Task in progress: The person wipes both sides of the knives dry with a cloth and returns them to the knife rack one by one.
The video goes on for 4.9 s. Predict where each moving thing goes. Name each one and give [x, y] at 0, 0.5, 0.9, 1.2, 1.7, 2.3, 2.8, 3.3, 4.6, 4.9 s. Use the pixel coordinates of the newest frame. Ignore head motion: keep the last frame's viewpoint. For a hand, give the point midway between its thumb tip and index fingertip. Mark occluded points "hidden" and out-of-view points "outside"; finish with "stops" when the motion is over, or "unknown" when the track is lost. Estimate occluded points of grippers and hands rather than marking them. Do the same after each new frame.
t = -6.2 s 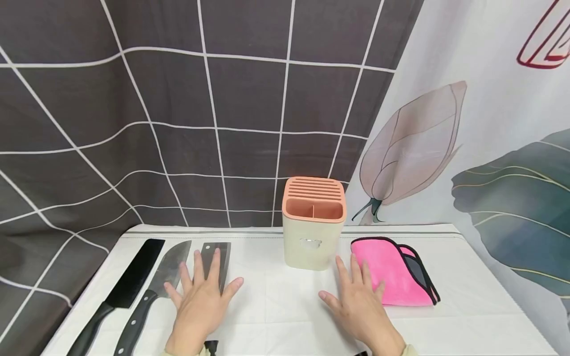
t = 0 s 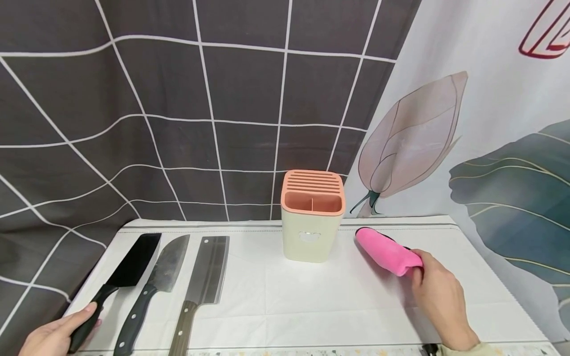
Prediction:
black kitchen knife: [127, 273] [132, 271] [148, 272] [165, 276] [191, 283] [217, 291] [236, 296] [253, 299] [278, 314] [278, 317]
pink cloth with black trim: [388, 252] [389, 253] [382, 256] [374, 257] [367, 259] [365, 262] [363, 266] [362, 277] [319, 270] [304, 275]
left hand: [99, 311] [101, 315] [112, 311] [125, 312] [145, 316] [170, 317] [190, 317] [206, 320] [238, 316] [242, 316]
right hand: [421, 261] [421, 259] [413, 257] [405, 255] [395, 256] [389, 258] [384, 259] [384, 264] [342, 271] [323, 280]

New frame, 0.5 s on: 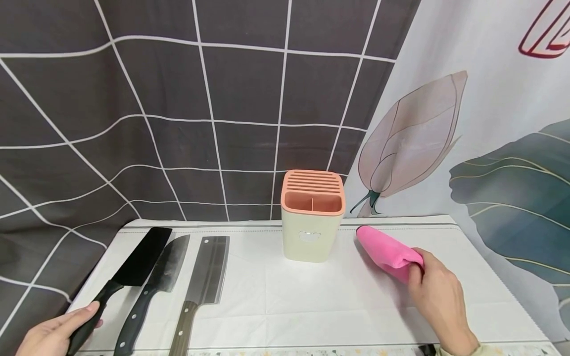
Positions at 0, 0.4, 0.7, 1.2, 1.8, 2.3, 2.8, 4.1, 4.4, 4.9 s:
black kitchen knife: [133, 271] [148, 272] [165, 276] [191, 283] [218, 291] [236, 296] [253, 299] [278, 314] [278, 317] [255, 307]
pink cloth with black trim: [389, 253] [383, 255] [374, 257] [367, 259] [365, 262] [363, 266] [362, 277] [319, 270] [304, 275] [285, 298]
left hand: [101, 315] [112, 311] [125, 312] [145, 316] [170, 317] [190, 317] [206, 320] [238, 316] [242, 316] [242, 312]
right hand: [421, 259] [413, 257] [405, 255] [395, 256] [389, 258] [384, 258] [384, 263] [342, 271] [323, 280] [295, 312]

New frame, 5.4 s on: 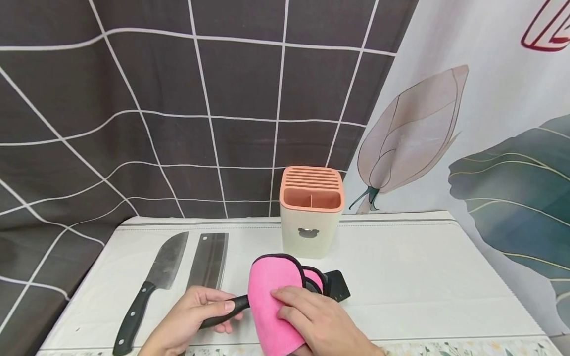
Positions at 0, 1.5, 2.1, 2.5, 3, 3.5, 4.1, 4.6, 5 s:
black kitchen knife: [242, 303] [248, 298] [259, 300] [264, 300] [270, 297] [271, 297] [273, 298] [275, 301] [273, 305]
pink cloth with black trim: [279, 297] [286, 294] [294, 288] [300, 284] [310, 277] [321, 273] [322, 270] [313, 278] [303, 281]
left hand: [240, 307] [238, 306] [231, 303] [228, 302] [224, 302] [224, 302] [225, 304] [231, 304] [236, 306]
right hand: [281, 327] [287, 322] [301, 310] [309, 304] [319, 296] [331, 288] [341, 280] [328, 289] [312, 294]

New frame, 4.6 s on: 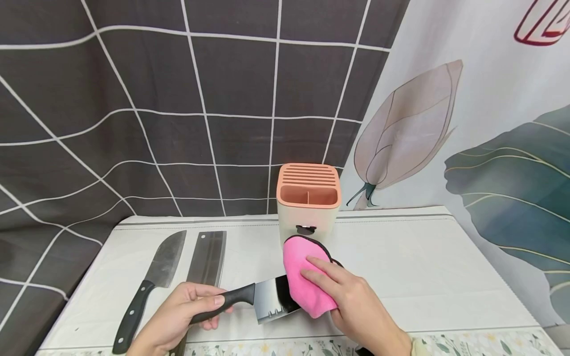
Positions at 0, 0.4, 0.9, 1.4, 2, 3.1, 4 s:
black kitchen knife: [273, 298] [271, 302] [245, 297] [240, 298] [255, 295] [274, 298] [272, 293]
pink cloth with black trim: [310, 274] [300, 277] [281, 293] [278, 296] [289, 289] [312, 276] [332, 268]
right hand: [325, 285] [309, 290] [280, 318] [279, 327] [302, 309] [327, 290] [352, 276]

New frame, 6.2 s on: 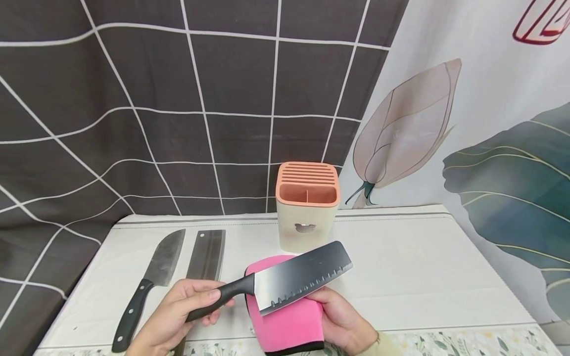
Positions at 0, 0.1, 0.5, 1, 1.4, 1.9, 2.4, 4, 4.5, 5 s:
pink cloth with black trim: hidden [286, 318] [279, 320] [282, 319] [293, 313] [305, 303] [319, 293] hidden [333, 289] [316, 300]

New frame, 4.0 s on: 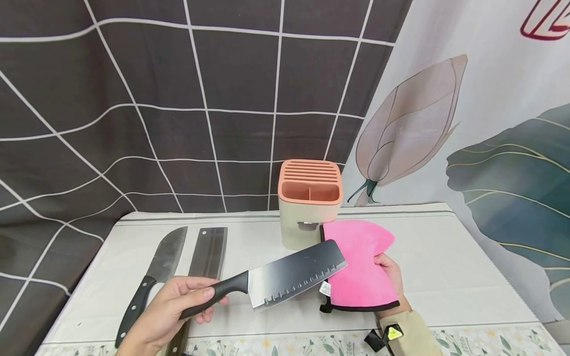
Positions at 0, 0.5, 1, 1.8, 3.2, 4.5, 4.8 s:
black kitchen knife: [272, 281] [272, 282] [278, 281] [287, 285] [285, 281] [276, 275] [271, 273]
pink cloth with black trim: hidden [335, 287] [319, 298] [288, 320] [298, 313] [323, 290] [326, 287]
left hand: [220, 293] [220, 294] [226, 292] [236, 294] [240, 296] [222, 286] [219, 280]

